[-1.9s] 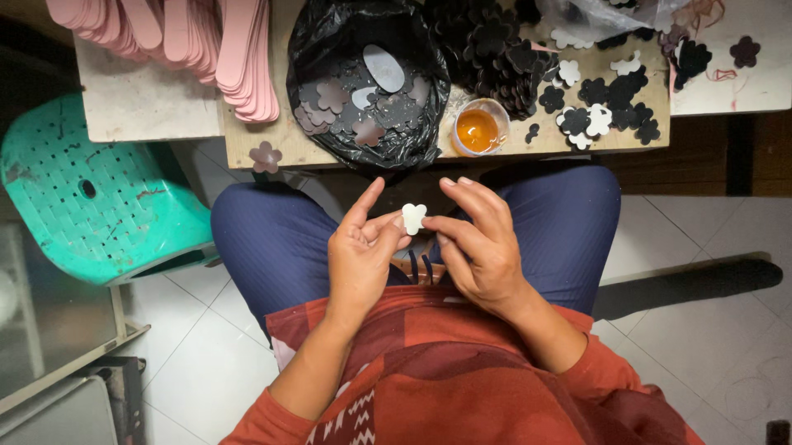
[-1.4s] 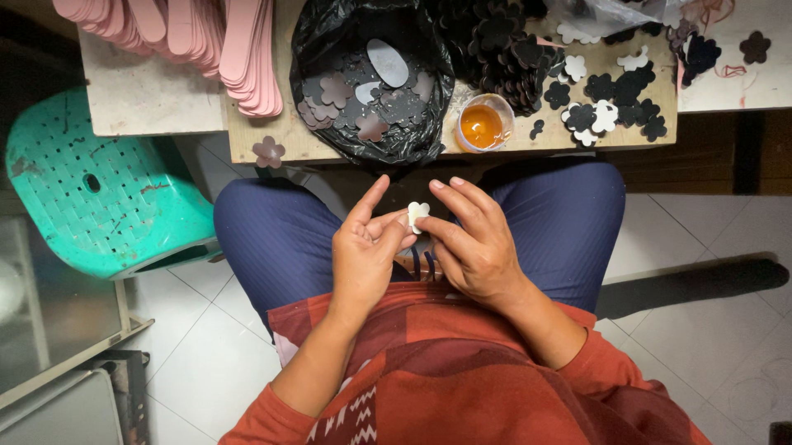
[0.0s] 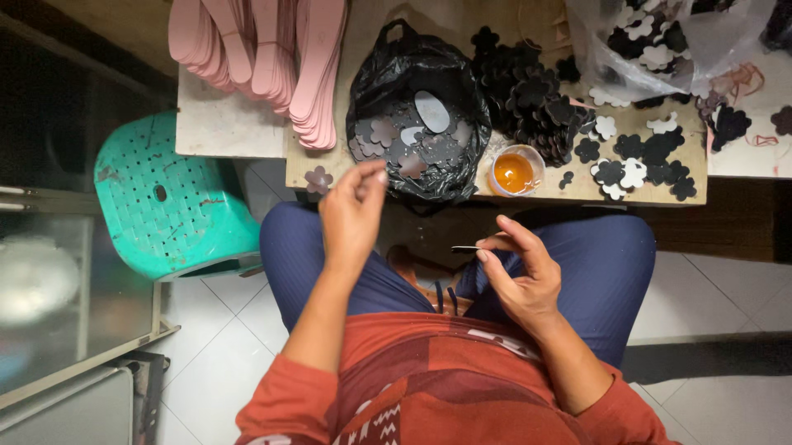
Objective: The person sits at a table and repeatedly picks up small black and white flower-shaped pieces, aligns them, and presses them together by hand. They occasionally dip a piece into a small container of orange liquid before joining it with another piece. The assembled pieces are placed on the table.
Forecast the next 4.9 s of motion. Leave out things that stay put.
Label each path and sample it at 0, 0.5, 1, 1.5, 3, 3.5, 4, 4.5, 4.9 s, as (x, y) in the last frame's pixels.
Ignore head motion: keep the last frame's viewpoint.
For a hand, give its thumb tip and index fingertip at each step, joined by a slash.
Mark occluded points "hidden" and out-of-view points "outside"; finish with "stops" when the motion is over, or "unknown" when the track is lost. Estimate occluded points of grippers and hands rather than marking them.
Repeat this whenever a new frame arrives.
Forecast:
black and white flower piece: (467, 248) (463, 236) (458, 229) (464, 220) (489, 152) (479, 180) (476, 177) stops
brown flower piece: (382, 131) (373, 111) (379, 90) (367, 86) outside stops
left hand: (380, 179)/(378, 168) (395, 150)/(392, 119) (371, 91)/(377, 82) (389, 110)/(376, 90) (405, 133)/(408, 119) (373, 81)/(371, 82) (372, 60)/(369, 44) (376, 94)/(357, 62) (389, 119)/(372, 86)
right hand: (483, 253)/(504, 218) (483, 240)/(499, 204) (478, 234)/(492, 196) (483, 225)/(502, 186) (508, 170)/(564, 117) (498, 195)/(539, 150) (495, 190)/(531, 147) (492, 189)/(527, 145) (492, 190)/(524, 145)

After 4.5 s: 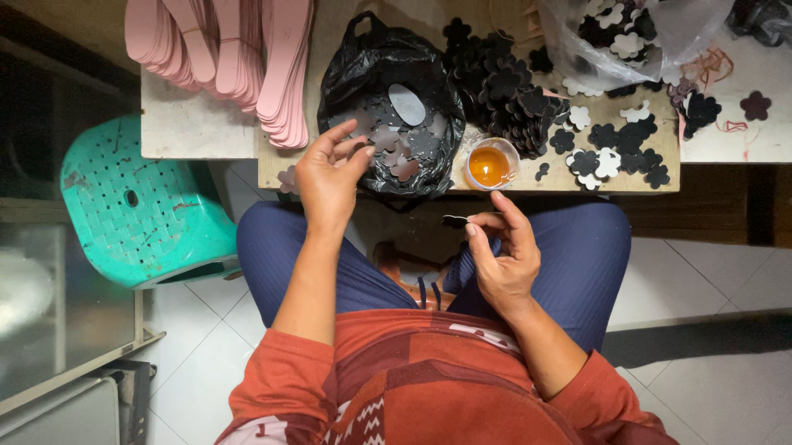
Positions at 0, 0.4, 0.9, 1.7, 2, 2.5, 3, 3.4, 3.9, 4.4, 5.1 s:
black and white flower piece: (457, 219) (454, 220) (471, 201) (491, 186) (472, 213) (436, 251) (432, 258) (429, 260) (426, 259) (423, 254) (421, 238)
brown flower piece: hidden (375, 173) (426, 241) (439, 254) (431, 250) (432, 251) (430, 254) (428, 258) (427, 257) (423, 254) (421, 238)
left hand: (371, 150)/(353, 124) (383, 169)/(367, 141) (421, 230)/(427, 203) (424, 261)/(424, 217) (413, 243)/(432, 221) (396, 230)/(418, 213) (400, 229)/(418, 214) (399, 231)/(417, 217) (412, 241)/(417, 216) (418, 252)/(406, 209) (414, 242)/(405, 203)
right hand: (471, 229)/(497, 195) (471, 230)/(494, 196) (484, 215)/(528, 179) (511, 192)/(564, 146) (495, 214)/(519, 164) (460, 246)/(469, 189) (452, 252)/(462, 189) (449, 252)/(459, 190) (446, 253)/(455, 189) (535, 206)/(676, 171) (434, 247)/(463, 178)

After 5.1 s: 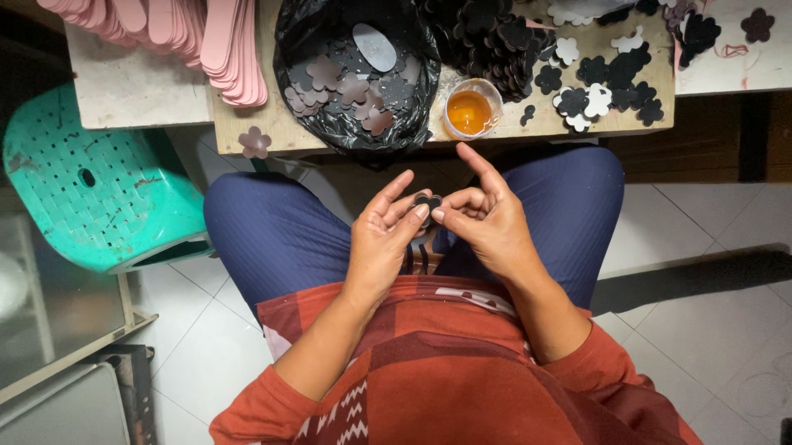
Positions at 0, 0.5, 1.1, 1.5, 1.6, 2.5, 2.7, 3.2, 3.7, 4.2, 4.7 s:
black and white flower piece: (427, 206) (427, 211) (426, 211) (428, 206) (431, 204) (421, 204) (413, 200) (392, 211) (461, 57) (439, 36) (439, 36)
brown flower piece: (427, 206) (427, 211) (426, 211) (428, 206) (431, 204) (419, 205) (412, 203) (392, 213) (460, 62) hidden hidden
left hand: (421, 210)/(409, 174) (419, 210)/(403, 174) (419, 209)/(404, 176) (400, 197)/(390, 169) (413, 200)/(391, 166) (415, 217)/(403, 179) (406, 211)/(394, 173) (390, 225)/(387, 187) (369, 190)/(374, 214) (349, 205)/(358, 205) (366, 204)/(374, 202)
right hand: (440, 213)/(462, 148) (442, 207)/(458, 151) (435, 213)/(457, 151) (439, 206)/(463, 148) (441, 205)/(466, 147) (429, 206)/(444, 146) (425, 195)/(449, 130) (405, 211)/(416, 153) (474, 71)/(531, 4) (455, 40)/outside (545, 121)/(611, 65)

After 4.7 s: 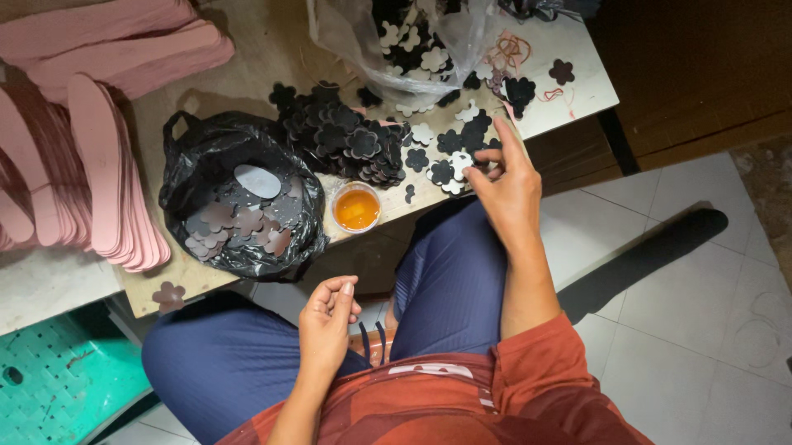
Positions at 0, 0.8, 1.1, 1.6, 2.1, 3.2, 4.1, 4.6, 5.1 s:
black and white flower piece: hidden (456, 220) (369, 314) (320, 339) (307, 340) (323, 345) (321, 365) (310, 384) (309, 378)
left hand: (349, 288)/(356, 282) (382, 296)/(381, 278) (380, 300)/(376, 287) (350, 313)/(314, 273) (339, 302)/(312, 262) (337, 317)/(304, 274) (270, 288)/(273, 288) (248, 254)/(223, 240) (212, 246)/(209, 238)
right hand: (470, 172)/(500, 119) (454, 220)/(483, 154) (413, 287)/(424, 228) (405, 287)/(381, 281) (372, 315)/(344, 304) (401, 288)/(390, 274) (387, 310)/(389, 262) (379, 323)/(378, 280) (376, 322)/(374, 277)

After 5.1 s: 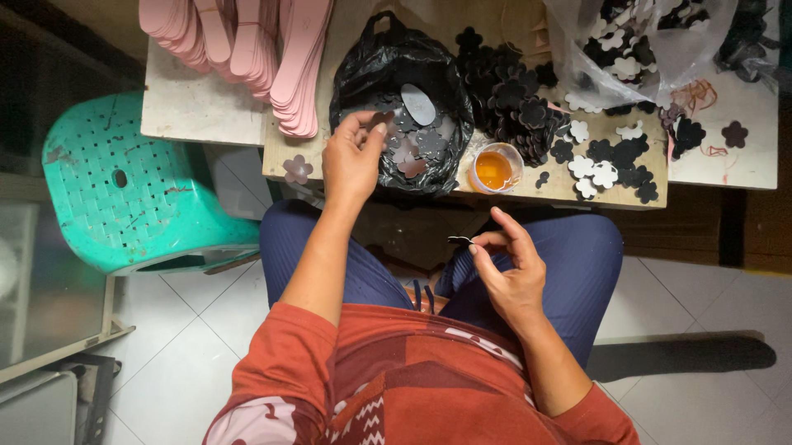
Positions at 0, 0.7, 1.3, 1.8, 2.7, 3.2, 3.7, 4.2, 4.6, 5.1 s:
black and white flower piece: (460, 240) (461, 238) (463, 211) (494, 210) (431, 279) (424, 280) (422, 282) (420, 282) (413, 264) (417, 264)
brown flower piece: (377, 121) (364, 120) (449, 250) (440, 256) (424, 279) (421, 278) (420, 280) (420, 282) (413, 264) (417, 264)
left hand: (383, 126)/(381, 120) (373, 115)/(380, 106) (435, 250)/(447, 222) (422, 249)/(446, 229) (396, 243)/(420, 233) (396, 246)/(417, 237) (399, 252)/(416, 242) (413, 266)/(416, 242) (406, 260)/(408, 223) (406, 261)/(387, 208)
right hand: (475, 248)/(498, 210) (476, 248)/(498, 210) (484, 223)/(535, 188) (511, 222)/(556, 171) (455, 276)/(462, 212) (444, 276)/(455, 212) (440, 277)/(453, 212) (438, 276)/(451, 212) (441, 264)/(462, 203) (428, 272)/(444, 211)

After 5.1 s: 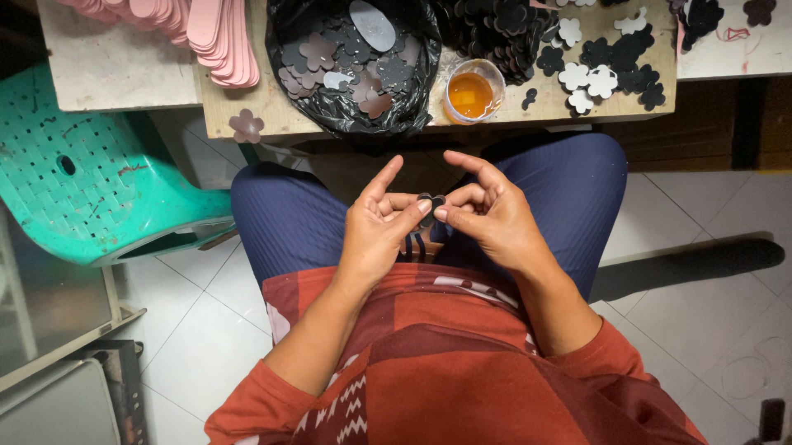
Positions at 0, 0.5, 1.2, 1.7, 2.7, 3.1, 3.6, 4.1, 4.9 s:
black and white flower piece: (431, 206) (433, 204) (433, 203) (434, 205) (431, 202) (421, 195) (488, 43) outside outside
brown flower piece: (431, 206) (433, 204) (433, 203) (434, 205) (432, 202) (420, 196) (484, 52) hidden hidden
left hand: (421, 205)/(397, 161) (377, 174)/(385, 176) (428, 211)/(413, 174) (425, 207)/(415, 177) (419, 208)/(409, 182) (422, 205)/(415, 178) (407, 186)/(401, 158) (358, 187)/(357, 162) (368, 193)/(369, 169)
right hand: (442, 212)/(448, 157) (446, 207)/(452, 154) (447, 204)/(455, 153) (447, 202)/(454, 154) (445, 201)/(449, 155) (436, 195)/(444, 147) (496, 55)/(528, 1) outside (542, 85)/(581, 4)

